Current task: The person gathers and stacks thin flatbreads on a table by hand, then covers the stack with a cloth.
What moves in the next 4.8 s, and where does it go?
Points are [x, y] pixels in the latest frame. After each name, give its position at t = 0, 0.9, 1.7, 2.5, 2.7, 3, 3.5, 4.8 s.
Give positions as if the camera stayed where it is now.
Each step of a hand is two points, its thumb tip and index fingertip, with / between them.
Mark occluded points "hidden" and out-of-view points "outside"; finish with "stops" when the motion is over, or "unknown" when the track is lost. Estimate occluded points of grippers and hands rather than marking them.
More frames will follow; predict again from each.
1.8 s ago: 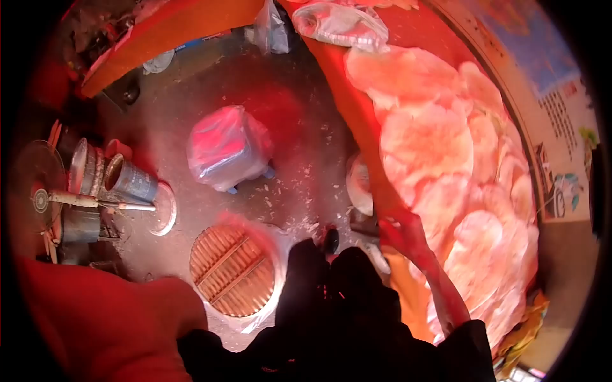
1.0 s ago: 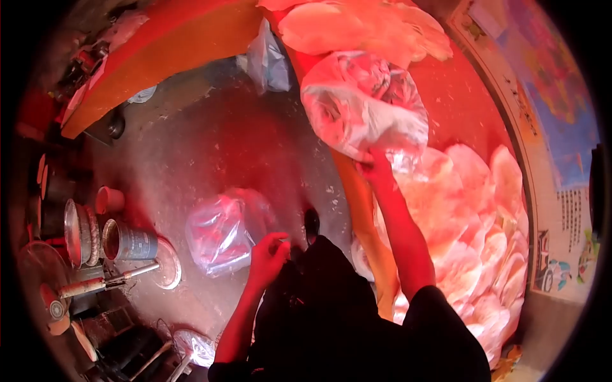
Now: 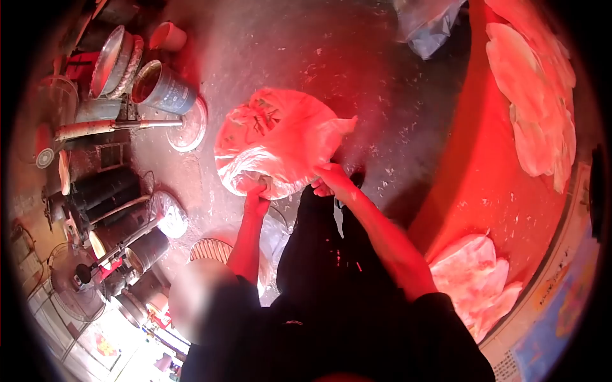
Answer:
crumpled white plastic bag: [277, 143] hidden hidden hidden hidden hidden hidden [349, 123]
thin round flatbread: hidden [519, 73] [514, 131] [589, 204] [569, 183] [561, 169] [561, 169] hidden
thin round flatbread: hidden hidden [539, 25] hidden hidden hidden [552, 127] hidden
thin round flatbread: hidden hidden hidden hidden hidden hidden [540, 72] [577, 131]
left hand: [263, 184]/[263, 174] [404, 70]/[402, 69] [532, 53]/[536, 53] unknown
right hand: [316, 166]/[316, 175] [534, 110]/[531, 109] [538, 172]/[536, 178] unknown

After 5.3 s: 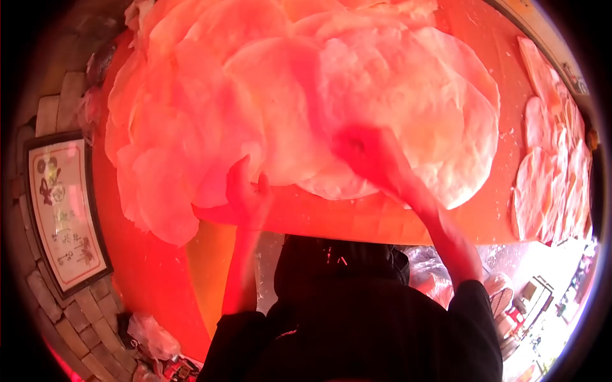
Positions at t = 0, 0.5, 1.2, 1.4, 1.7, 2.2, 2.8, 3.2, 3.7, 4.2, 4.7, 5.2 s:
thin round flatbread: hidden [155, 143] [430, 50] [367, 93] [367, 93] [367, 93] hidden hidden hidden hidden hidden hidden
bunch of thin flatbreads: hidden [144, 192] [164, 140] [146, 144] [166, 142] [173, 139] [199, 130] [418, 115] [387, 91] [387, 91] [387, 91] hidden
thin round flatbread: hidden hidden hidden hidden [283, 38] [329, 61] [410, 122] hidden hidden hidden hidden hidden
thin round flatbread: hidden hidden hidden hidden hidden hidden hidden hidden [230, 46] [229, 44] outside [486, 129]
thin round flatbread: hidden hidden hidden hidden hidden hidden hidden hidden hidden [155, 96] [138, 73] [364, 53]
left hand: [266, 172]/[250, 155] [203, 176]/[186, 156] [172, 180]/[170, 162] [143, 186]/[141, 170] [157, 195]/[157, 181] unknown
right hand: [336, 154]/[339, 150] [219, 127]/[230, 127] [429, 108]/[425, 88] [321, 123]/[330, 95] [298, 49]/[305, 35] unknown

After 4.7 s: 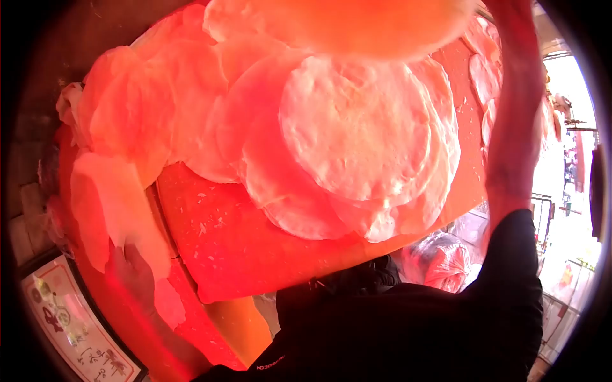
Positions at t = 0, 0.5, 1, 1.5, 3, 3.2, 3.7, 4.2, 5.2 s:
thin round flatbread: [373, 24] [454, 123] [454, 123] hidden hidden hidden hidden hidden hidden
thin round flatbread: [115, 210] [367, 127] [352, 158] [352, 158] hidden hidden hidden hidden hidden
thin round flatbread: hidden hidden [147, 130] [143, 128] [327, 151] [318, 159] [293, 189] stops
thin round flatbread: hidden hidden hidden hidden [324, 33] [324, 33] [278, 16] outside [363, 111]
thin round flatbread: hidden hidden hidden hidden hidden hidden hidden [293, 23] [303, 31]
thin round flatbread: hidden hidden hidden hidden hidden hidden [221, 111] [214, 138] [213, 126]
left hand: [124, 236]/[118, 237] [252, 146]/[255, 133] [223, 181]/[212, 172] [174, 158]/[172, 157] [364, 236]/[367, 219] [360, 243]/[363, 224] [218, 155]/[206, 143] [195, 150]/[176, 149] [197, 127]/[185, 116]

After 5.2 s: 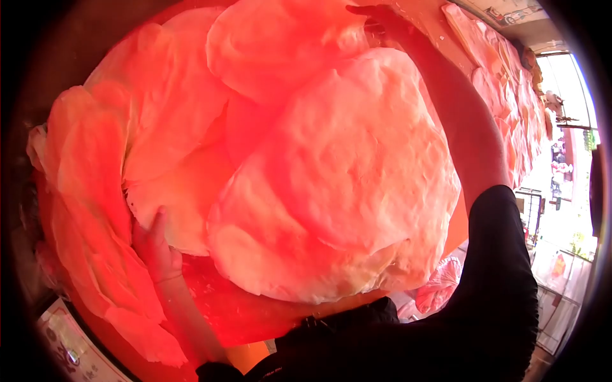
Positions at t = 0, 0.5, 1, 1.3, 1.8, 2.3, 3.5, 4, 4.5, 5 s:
thin round flatbread: [282, 48] [282, 45] [523, 121] [409, 157] hidden hidden hidden hidden hidden hidden
thin round flatbread: [182, 196] [183, 197] [162, 178] [102, 230] [340, 203] [334, 194] [334, 194] [334, 194] hidden hidden
thin round flatbread: hidden hidden [284, 89] [284, 89] [284, 89] [282, 70] [283, 66] [407, 95] [367, 162] [329, 162]
left hand: [162, 211]/[147, 193] [167, 212]/[155, 194] [120, 201]/[103, 177] unknown
right hand: [352, 10]/[353, 13] [340, 1]/outside [566, 146]/[570, 119] [411, 250]/[407, 239] [404, 295]/[413, 278] [408, 275]/[419, 247] [450, 266]/[456, 255] [473, 257]/[478, 247] [455, 174]/[468, 151] [365, 206]/[367, 174]

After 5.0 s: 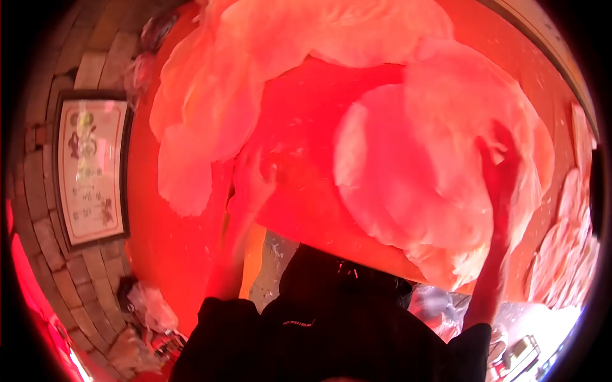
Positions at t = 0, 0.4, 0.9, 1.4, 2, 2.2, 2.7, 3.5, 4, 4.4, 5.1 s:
thin round flatbread: [229, 95] [220, 111] [224, 111] [402, 96] [486, 158] [486, 158] [486, 158] hidden hidden hidden hidden
bunch of thin flatbreads: hidden [198, 109] [193, 103] [180, 78] [288, 152] [289, 153] [260, 176] [423, 159] stops
thin round flatbread: [185, 172] [185, 172] [185, 172] [185, 172] [185, 172] [185, 172] [185, 172] [185, 172] [192, 177] [191, 175] [196, 160]
thin round flatbread: hidden hidden hidden hidden hidden hidden hidden [174, 119] [174, 119] [174, 119] [157, 76]
left hand: [273, 167]/[261, 146] [211, 146]/[195, 135] [218, 104]/[201, 88] [182, 109]/[182, 100] [280, 201]/[289, 190] [277, 213]/[281, 199] [247, 172]/[251, 140] [297, 177]/[297, 166] [175, 181]/[169, 177] [202, 92]/[191, 81] [138, 95]/[144, 77]
right hand: [477, 142]/[487, 123] [248, 103]/[253, 101] [230, 105]/[236, 113] [330, 38]/[339, 43] [344, 166]/[344, 164] [350, 151]/[350, 145] unknown

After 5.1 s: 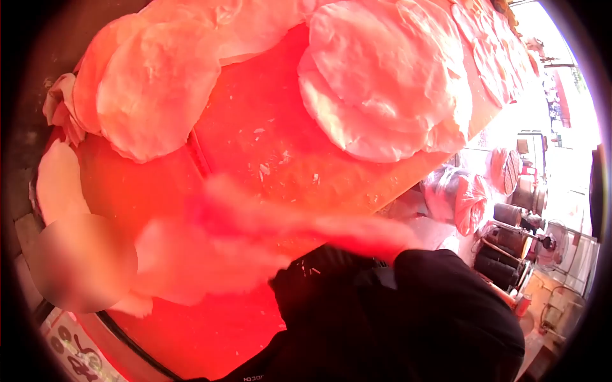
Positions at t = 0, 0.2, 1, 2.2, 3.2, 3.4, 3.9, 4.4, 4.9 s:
thin round flatbread: [206, 258] [339, 37] [481, 89] hidden hidden hidden hidden hidden hidden
thin round flatbread: [76, 224] [92, 236] [389, 53] [376, 82] [376, 82] [376, 82] [376, 82] [376, 82] hidden
thin round flatbread: hidden hidden hidden hidden [172, 48] [172, 48] [202, 25] outside [428, 42]
bunch of thin flatbreads: [153, 86] [153, 86] hidden [145, 74] [122, 78] [121, 80] [140, 78] [163, 76] [293, 21]
left hand: [77, 262]/[67, 239] [92, 278]/[79, 250] outside [164, 103]/[160, 87] [144, 94]/[138, 79] [125, 91]/[125, 82] [189, 76]/[175, 59] [139, 93]/[134, 73] unknown
right hand: [215, 227]/[204, 221] [374, 38]/[349, 19] [459, 140]/[463, 122] [254, 34]/[253, 50] outside [276, 13]/[266, 11] [219, 3]/[220, 9] unknown

